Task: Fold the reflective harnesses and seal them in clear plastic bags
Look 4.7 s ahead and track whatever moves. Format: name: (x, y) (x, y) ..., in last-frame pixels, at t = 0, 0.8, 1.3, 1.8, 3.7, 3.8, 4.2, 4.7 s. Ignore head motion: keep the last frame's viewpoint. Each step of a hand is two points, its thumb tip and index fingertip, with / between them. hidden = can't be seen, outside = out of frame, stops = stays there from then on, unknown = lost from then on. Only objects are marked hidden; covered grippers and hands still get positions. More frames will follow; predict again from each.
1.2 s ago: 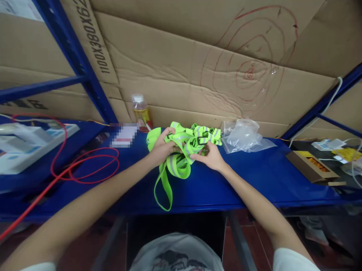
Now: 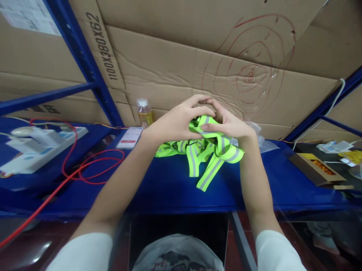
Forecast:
neon green reflective harness: (210, 143) (188, 129) (195, 133) (204, 137) (184, 116) (181, 119) (190, 153) (186, 161)
left hand: (205, 138)/(216, 121) (189, 100)/(183, 99) (196, 98)/(189, 98) (212, 123)/(208, 102) unknown
right hand: (202, 130)/(198, 103) (208, 131)/(209, 92) (203, 126)/(202, 98) (215, 101)/(210, 97) (272, 92)/(282, 73) (267, 90)/(279, 71) (226, 118)/(226, 114) (219, 123)/(218, 116)

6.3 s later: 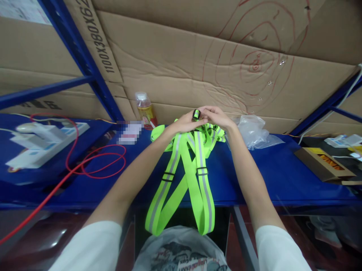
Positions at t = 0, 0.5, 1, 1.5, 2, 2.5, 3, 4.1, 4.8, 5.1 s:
neon green reflective harness: (187, 162) (185, 161) (185, 160) (185, 161) (184, 155) (189, 152) (190, 154) (191, 153) (192, 148) (194, 147)
left hand: (206, 123)/(204, 116) (195, 118)/(189, 122) (188, 122)/(180, 123) (189, 125)/(183, 122) (196, 113)/(193, 108) (189, 125)/(191, 113) (191, 124)/(195, 120) (185, 134)/(192, 131) (189, 131)/(179, 105) unknown
right hand: (196, 110)/(197, 113) (198, 126)/(195, 119) (196, 125)/(193, 122) (193, 128)/(203, 130) (195, 124)/(199, 122) (197, 121)/(197, 118) (202, 128)/(204, 123) (199, 139)/(199, 122) (200, 130)/(201, 124) (203, 126)/(206, 117)

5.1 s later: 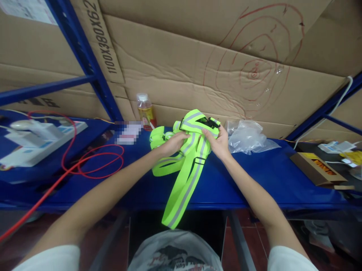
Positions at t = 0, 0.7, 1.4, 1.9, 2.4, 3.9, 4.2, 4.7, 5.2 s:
neon green reflective harness: (193, 149) (186, 157) (187, 153) (186, 149) (189, 148) (188, 141) (188, 143) (185, 140) (186, 138)
right hand: (202, 129)/(206, 120) (197, 148)/(191, 141) (190, 151)/(199, 126) (193, 148)/(193, 130) (192, 144)/(193, 134) (195, 147)/(193, 131) (193, 147)/(192, 131) (189, 158)/(190, 132) (190, 148)/(194, 133)

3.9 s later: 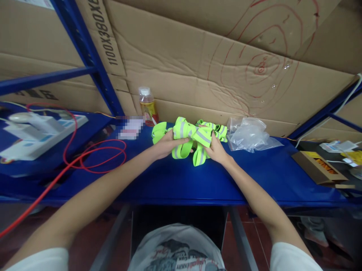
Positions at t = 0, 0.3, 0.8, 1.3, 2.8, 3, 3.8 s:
neon green reflective harness: (192, 138) (192, 139) (190, 136) (191, 134) (192, 137) (192, 142) (204, 142)
left hand: (192, 141)/(192, 131) (186, 128)/(192, 129) (188, 133)/(187, 128) (189, 142)/(182, 120) (190, 144)/(187, 130) unknown
right hand: (199, 143)/(197, 128) (197, 143)/(196, 127) (193, 154)/(195, 128) (195, 144)/(198, 130) (202, 132)/(201, 127) (204, 132)/(201, 129) (218, 130)/(198, 128)

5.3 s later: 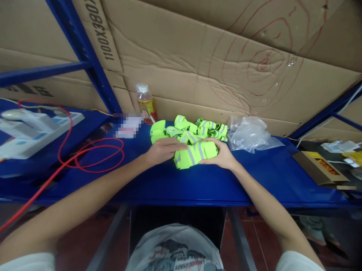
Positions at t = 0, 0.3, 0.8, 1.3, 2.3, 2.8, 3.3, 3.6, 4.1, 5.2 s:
neon green reflective harness: (196, 154) (197, 164) (198, 165) (195, 165) (193, 165) (194, 172) (194, 170) (194, 168) (198, 161) (220, 170)
left hand: (181, 147)/(188, 149) (182, 157)/(191, 159) (183, 170)/(188, 166) (183, 176)/(187, 169) (178, 173)/(186, 173) (183, 178)/(186, 175) (180, 176)/(185, 174) (179, 174)/(188, 169) (189, 158)/(191, 157) (211, 161)/(206, 166)
right hand: (200, 163)/(202, 142) (202, 172)/(204, 154) (202, 182)/(201, 154) (202, 166)/(196, 156) (202, 173)/(196, 172) (198, 176)/(199, 170) (201, 183)/(197, 172) (203, 183)/(198, 167) (202, 170)/(203, 157) (223, 177)/(224, 158)

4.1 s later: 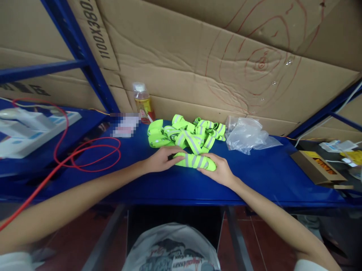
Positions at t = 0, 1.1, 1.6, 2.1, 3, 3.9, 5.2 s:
neon green reflective harness: (195, 161) (217, 170) (214, 171) (213, 171) (213, 171) (214, 169) (205, 148)
clear plastic bag: (247, 134) (247, 134) (247, 134) (247, 134) (240, 136) (184, 130) (174, 121)
left hand: (185, 158)/(187, 157) (207, 161)/(202, 166) unknown
right hand: (198, 170)/(200, 157) (219, 176)/(220, 157) (215, 180)/(212, 162) (216, 179)/(214, 166) (216, 178)/(212, 166) (216, 174)/(215, 161) (206, 153)/(208, 142)

